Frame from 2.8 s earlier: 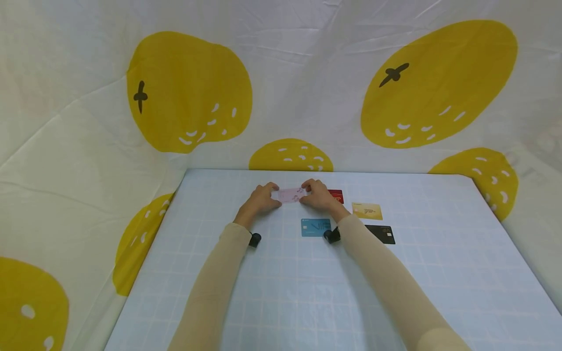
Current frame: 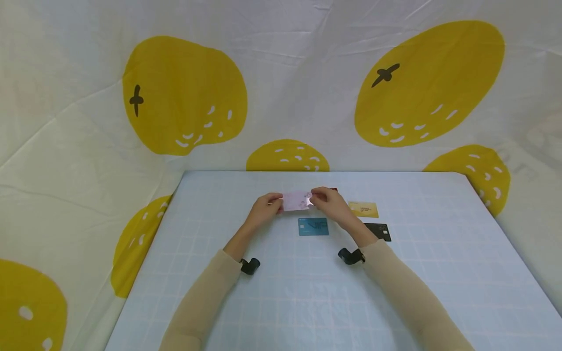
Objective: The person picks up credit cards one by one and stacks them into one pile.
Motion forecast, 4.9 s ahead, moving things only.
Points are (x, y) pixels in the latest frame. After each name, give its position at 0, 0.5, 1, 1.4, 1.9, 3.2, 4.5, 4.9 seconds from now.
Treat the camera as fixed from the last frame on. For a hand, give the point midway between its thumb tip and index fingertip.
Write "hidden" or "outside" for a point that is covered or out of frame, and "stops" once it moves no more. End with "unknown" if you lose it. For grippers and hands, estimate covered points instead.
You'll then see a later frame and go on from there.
pink card: (297, 201) (305, 214) (311, 221) (313, 224) stops
left hand: (281, 199) (288, 212) (296, 219) (299, 221) (300, 222) (300, 223) (295, 218) (296, 205)
right hand: (310, 196) (319, 210) (324, 217) (326, 219) (326, 221) (325, 221) (326, 220) (332, 208)

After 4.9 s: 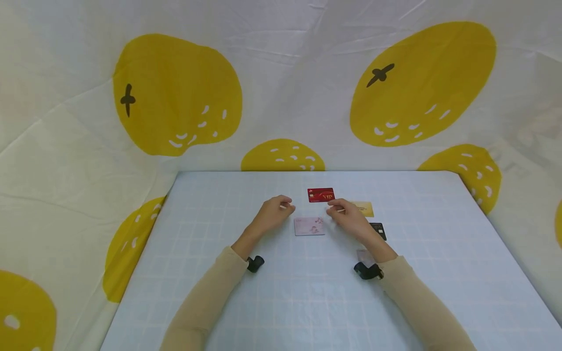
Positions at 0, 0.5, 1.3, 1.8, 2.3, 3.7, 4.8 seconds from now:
left hand: (292, 205) (299, 191) (306, 193) (309, 195) (308, 195) (309, 191) (298, 199)
right hand: (328, 208) (335, 187) (331, 190) (332, 193) (332, 192) (336, 188) (329, 196)

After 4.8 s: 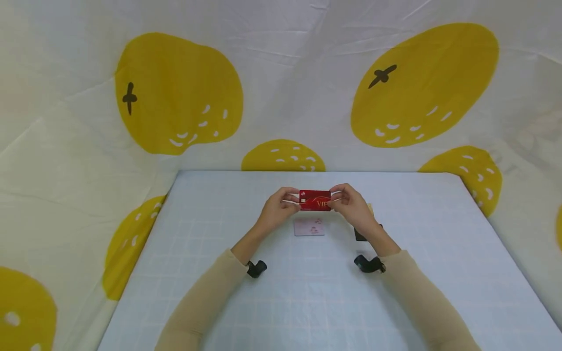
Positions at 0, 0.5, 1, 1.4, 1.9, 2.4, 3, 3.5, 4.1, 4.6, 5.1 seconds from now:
red VIP card: (314, 200) (310, 216) (310, 224) (311, 225) (313, 224) (314, 225) (315, 226) (322, 225) stops
left hand: (299, 199) (293, 216) (294, 222) (294, 222) (295, 223) (296, 223) (296, 223) (294, 221) (309, 212) (333, 206) (345, 202)
right hand: (329, 196) (324, 213) (323, 219) (323, 220) (323, 221) (322, 221) (322, 221) (323, 220) (339, 213) (358, 209) (372, 201)

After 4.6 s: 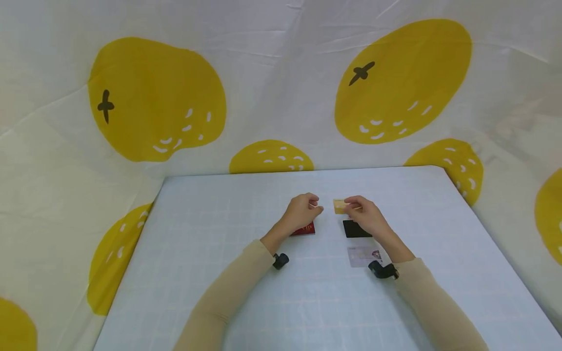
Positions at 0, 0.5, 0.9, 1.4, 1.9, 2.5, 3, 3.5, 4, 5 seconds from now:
gold card: (344, 207) (344, 207) (348, 206) (348, 206) (347, 205) (346, 204) (346, 203) (345, 202) (334, 201) (302, 214)
left hand: (320, 205) (333, 200) (334, 203) (336, 206) (335, 205) (335, 205) (335, 201) (332, 196) (320, 195) (286, 208)
right hand: (346, 206) (360, 198) (359, 204) (360, 206) (361, 205) (360, 203) (360, 201) (359, 198) (349, 196) (317, 208)

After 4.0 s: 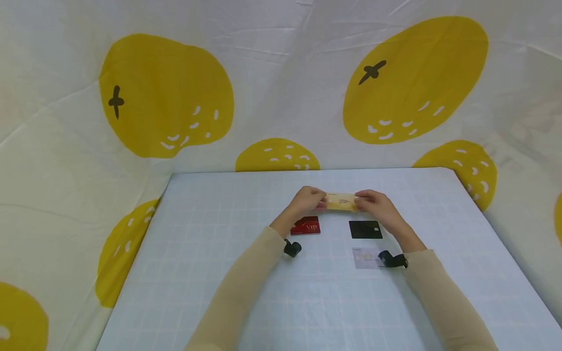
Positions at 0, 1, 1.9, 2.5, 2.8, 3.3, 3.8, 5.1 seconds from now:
gold card: (341, 202) (308, 214) (304, 223) stops
left hand: (326, 195) (292, 208) (287, 224) (292, 223) (292, 221) (291, 221) (290, 217) (358, 227)
right hand: (356, 197) (323, 208) (318, 218) (318, 219) (317, 220) (317, 219) (321, 217) (376, 217)

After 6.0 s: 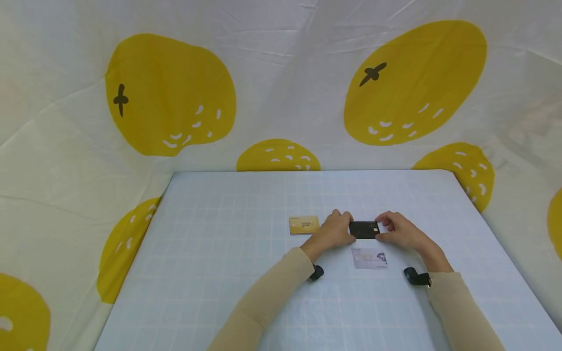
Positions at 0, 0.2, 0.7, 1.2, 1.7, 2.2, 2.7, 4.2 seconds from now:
black card: (364, 230) (365, 230) (365, 229) (365, 229) (365, 227) (366, 226) (358, 222) (306, 222)
left hand: (354, 232) (354, 232) (355, 230) (354, 228) (355, 227) (356, 224) (347, 219) (292, 217)
right hand: (378, 230) (378, 230) (379, 229) (379, 225) (382, 222) (382, 220) (376, 216) (322, 215)

